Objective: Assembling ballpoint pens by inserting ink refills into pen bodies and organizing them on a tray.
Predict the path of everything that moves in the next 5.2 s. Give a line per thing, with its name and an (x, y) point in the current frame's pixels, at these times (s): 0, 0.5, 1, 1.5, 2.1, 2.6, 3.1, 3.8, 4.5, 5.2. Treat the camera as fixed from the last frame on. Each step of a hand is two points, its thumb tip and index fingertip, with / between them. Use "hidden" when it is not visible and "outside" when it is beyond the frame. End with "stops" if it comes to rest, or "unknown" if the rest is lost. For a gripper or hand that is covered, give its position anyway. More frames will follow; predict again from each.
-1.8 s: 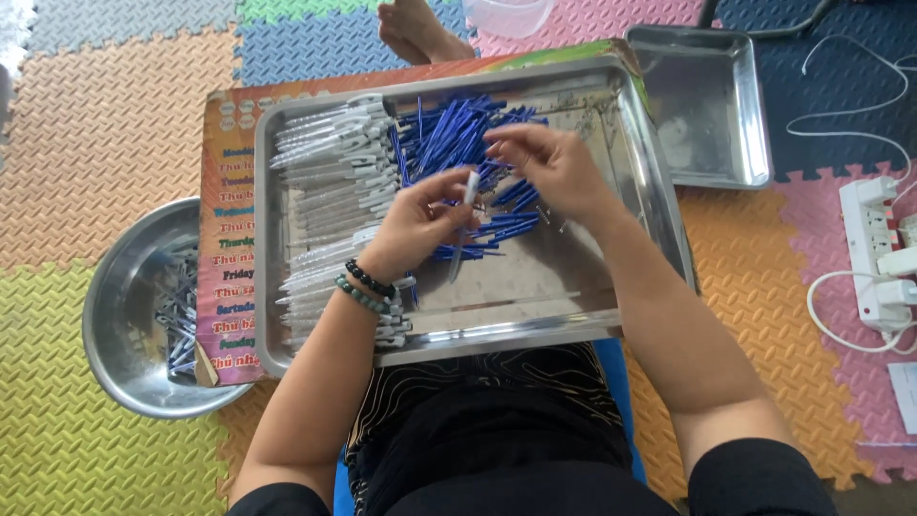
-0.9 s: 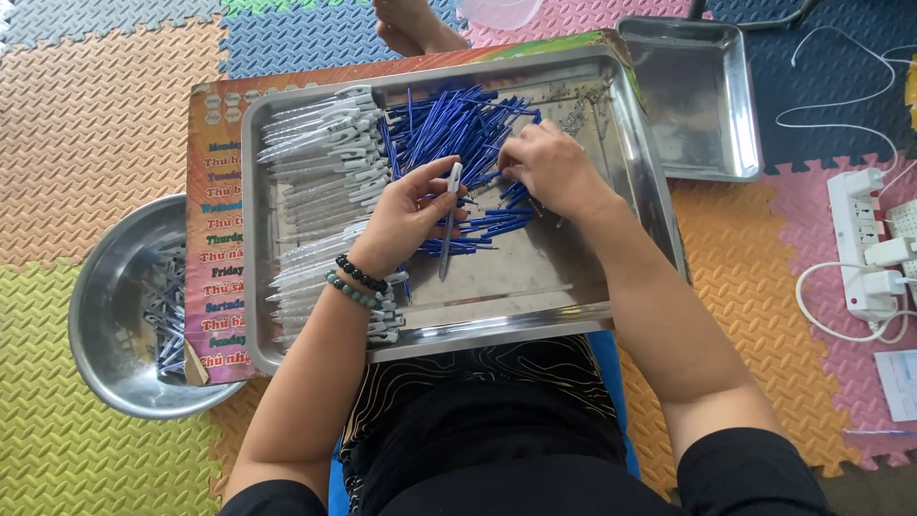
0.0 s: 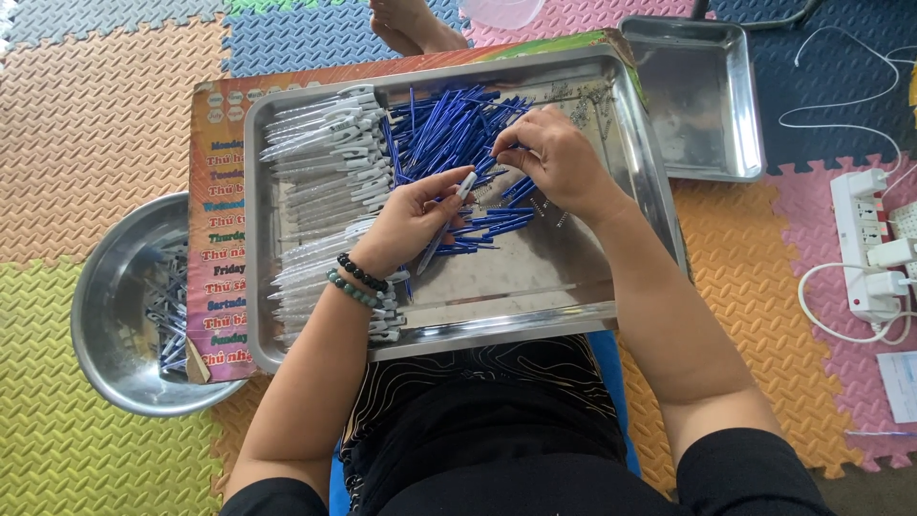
clear pen body with white clip: (447, 222) (458, 225) (460, 228) (462, 225) (461, 228) (457, 228) (461, 228) (476, 199) stops
left hand: (458, 202)/(468, 166) (468, 213)/(480, 177) (467, 210)/(478, 176) (469, 209)/(478, 173) (468, 210)/(475, 180) (468, 220)/(472, 192) (468, 215)/(476, 189) (463, 220)/(476, 195) stops
right hand: (493, 157)/(495, 152) (487, 146)/(496, 143) (492, 145)/(488, 141) (487, 141)/(490, 141) (481, 162)/(484, 171) (479, 176)/(493, 190) (485, 168)/(489, 188) (504, 136)/(516, 171) (505, 125)/(509, 149) (495, 137)/(512, 162)

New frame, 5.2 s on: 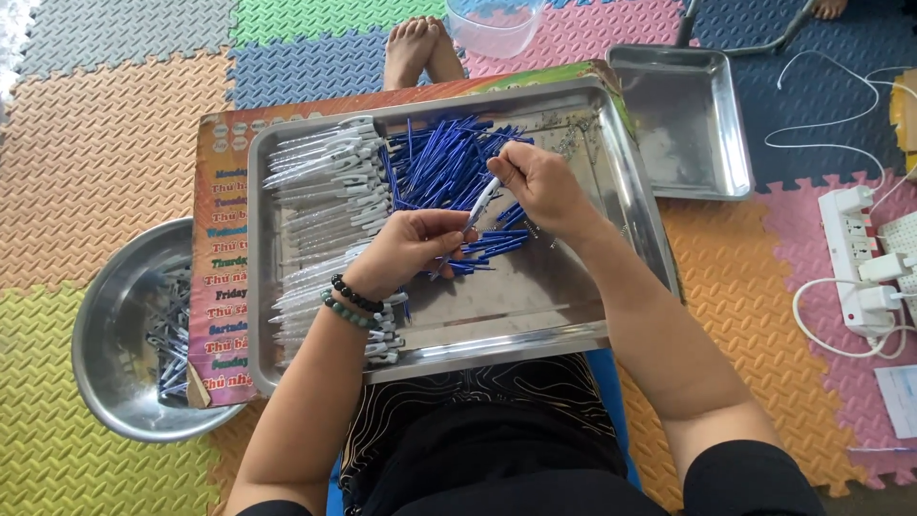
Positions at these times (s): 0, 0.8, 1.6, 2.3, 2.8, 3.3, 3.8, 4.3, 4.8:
clear pen body with white clip: (471, 222) (449, 227) (446, 232) (444, 221) (431, 216) (410, 176) hidden hidden hidden
left hand: (456, 240)/(469, 217) (463, 234)/(464, 191) (454, 235)/(459, 214) (447, 231)/(458, 189) (424, 201)/(418, 139) (400, 164)/(363, 105) (114, 255)/(66, 229) (337, 222)/(338, 201) (416, 207)/(424, 157)
right hand: (488, 160)/(505, 183) (571, 102)/(565, 85) (527, 185)/(526, 177) (520, 183)/(533, 168) (532, 175)/(530, 167) (540, 169)/(536, 156) (547, 159)/(546, 137) (549, 156)/(548, 141) (519, 148)/(533, 140)

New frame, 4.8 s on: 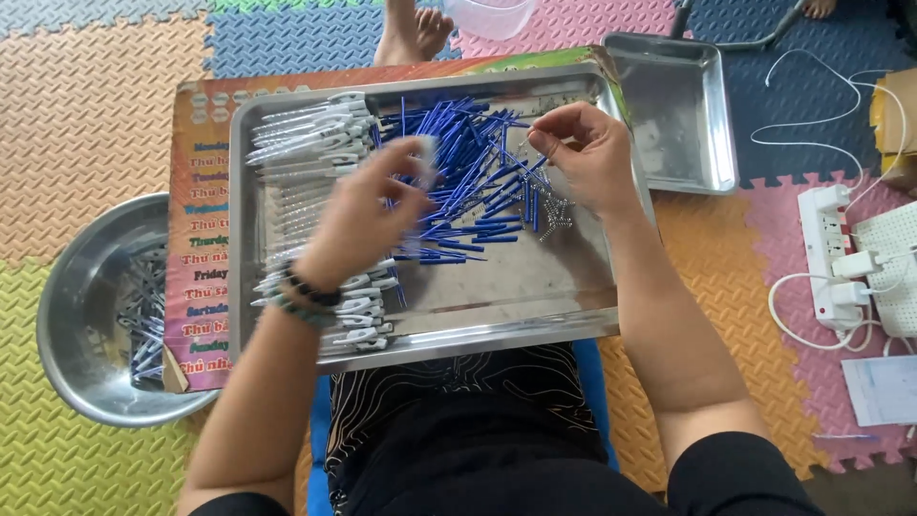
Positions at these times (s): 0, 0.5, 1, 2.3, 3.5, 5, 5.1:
clear pen body with white clip: (420, 186) (483, 230) (470, 226) (476, 230) (468, 228) (474, 242) (475, 241)
short blue plastic tube: hidden hidden hidden hidden (532, 140) (570, 106) (579, 103)
left hand: (419, 193)/(429, 141) (481, 230)/(493, 170) (469, 221)/(475, 158) (478, 228)/(486, 160) (472, 221)/(470, 154) (484, 226)/(500, 196) (484, 226)/(500, 198)
right hand: (525, 135)/(539, 128) (501, 166)/(517, 155) (522, 155)/(519, 145) (508, 148)/(498, 144) (538, 153)/(530, 122) (567, 109)/(563, 111) (577, 104)/(572, 106)

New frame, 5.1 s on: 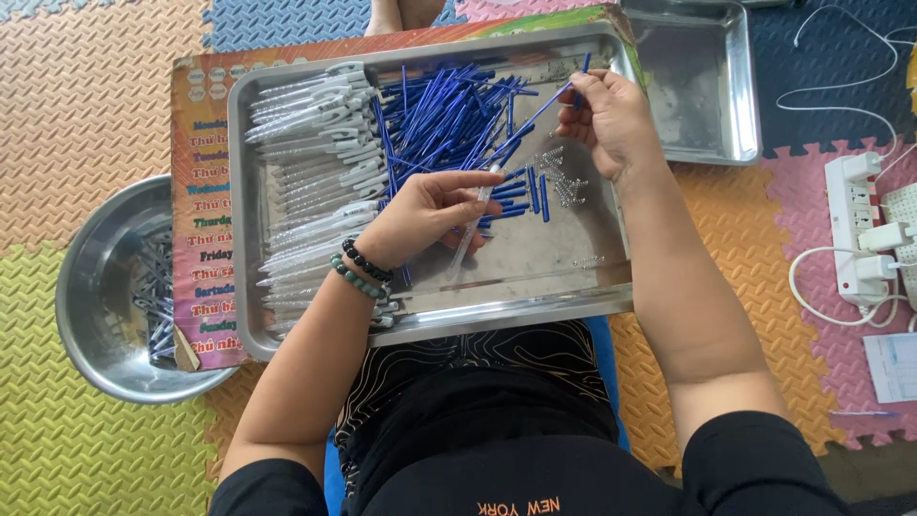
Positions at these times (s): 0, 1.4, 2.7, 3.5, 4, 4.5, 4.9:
clear pen body with white clip: (473, 224) (457, 192) (446, 203) (403, 185) (426, 178) (462, 180) (466, 187)
large steel tray of pen parts: (438, 192) (438, 192) (441, 219) (387, 208) (372, 212) stops
thin metal pin: hidden hidden hidden hidden hidden (541, 177) (518, 182)
left hand: (482, 207)/(499, 178) (452, 172)/(446, 130) (446, 188)/(441, 145) (400, 166)/(391, 122) (423, 163)/(408, 118) (438, 176)/(425, 149) (443, 182)/(434, 159)
right hand: (581, 75)/(576, 77) (510, 158)/(513, 148) (646, 157)/(663, 130) (565, 137)/(575, 92) (589, 137)/(590, 126) (562, 161)/(583, 149) (548, 172)/(575, 166)

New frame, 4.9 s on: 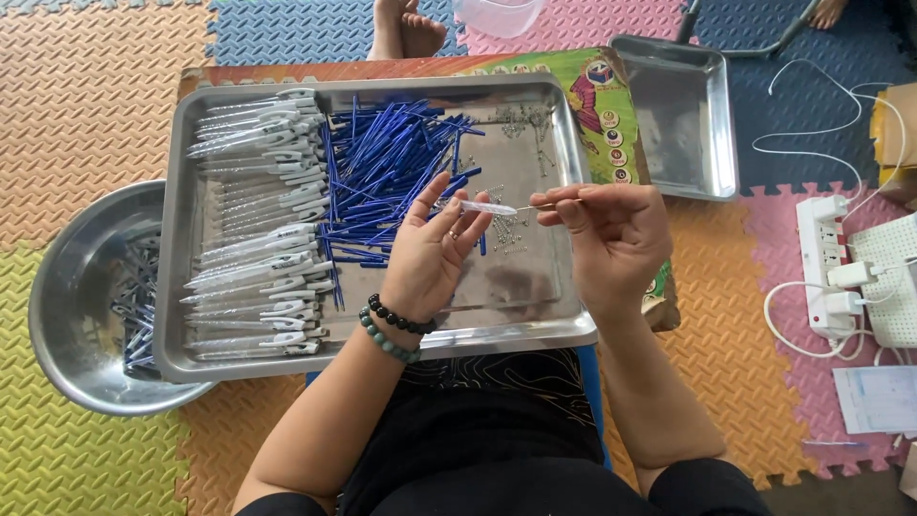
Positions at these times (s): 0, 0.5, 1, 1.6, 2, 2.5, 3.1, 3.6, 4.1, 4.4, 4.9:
clear pen body with white clip: (474, 206) (481, 207) (485, 199) (483, 197) (486, 200) (424, 239) (460, 291) (392, 231) outside (211, 381) (47, 388)
large steel tray of pen parts: (378, 225) (378, 225) (378, 225) (378, 225) (378, 225) (378, 225) (391, 223) (451, 215) (448, 203) stops
round steel bowl: (132, 300) (132, 300) (132, 300) (132, 300) (132, 300) (132, 300) (132, 300) (132, 300) (132, 300) (138, 296) outside
pile of assembled pens: (136, 305) (136, 305) (136, 305) (136, 305) (136, 305) (136, 305) (136, 305) (136, 305) (136, 305) (156, 302) outside
left hand: (453, 200)/(444, 177) (455, 203)/(443, 180) (454, 199)/(439, 174) (453, 196)/(436, 175) (457, 198)/(442, 176) (426, 201)/(435, 179) (463, 308)/(483, 302) (396, 245)/(414, 195) (37, 374)/outside (183, 367)/(195, 362) outside
right hand: (566, 200)/(591, 197) (548, 206)/(570, 205) (591, 180)/(596, 186) (591, 182)/(596, 191) (552, 199)/(565, 203) (611, 153)/(612, 148) (571, 187)/(583, 136) (630, 182)/(647, 139) (610, 200)/(611, 173) (590, 195)/(591, 174) (541, 178)/(538, 156)

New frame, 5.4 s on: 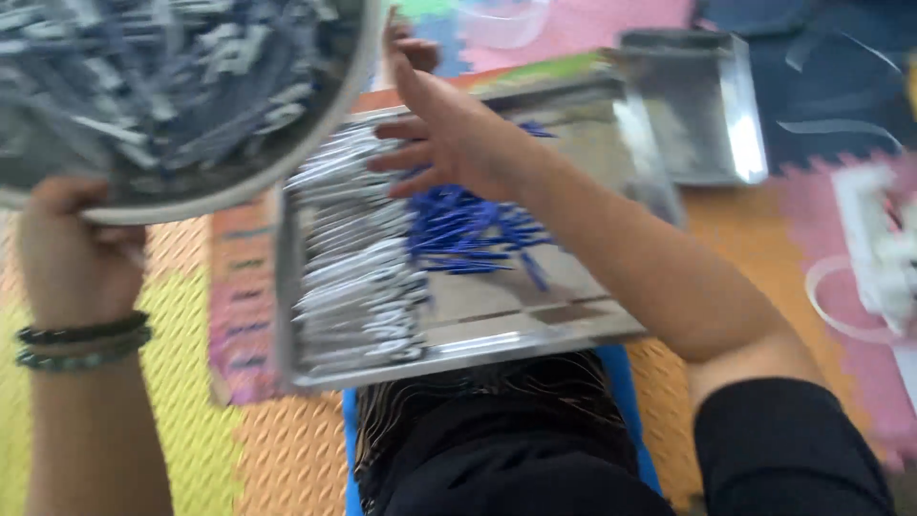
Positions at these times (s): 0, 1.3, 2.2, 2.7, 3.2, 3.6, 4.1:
clear pen body with white clip: hidden (117, 177) (105, 179) (131, 327) (148, 428) (158, 487) outside
round steel bowl: (165, 72) (731, 61) outside (85, 84) outside (62, 389) (76, 369)
pile of assembled pens: (165, 79) (634, 79) (563, 48) stops
left hand: (90, 188)/(78, 192) (138, 182)/(135, 160) (137, 175)/(141, 165) outside outside (112, 464)/(121, 454) (1, 508)/outside
right hand: (410, 71)/(385, 70) (735, 120)/(749, 104) outside outside (389, 165)/(378, 145) (539, 232)/(535, 221) (507, 300)/(503, 294)

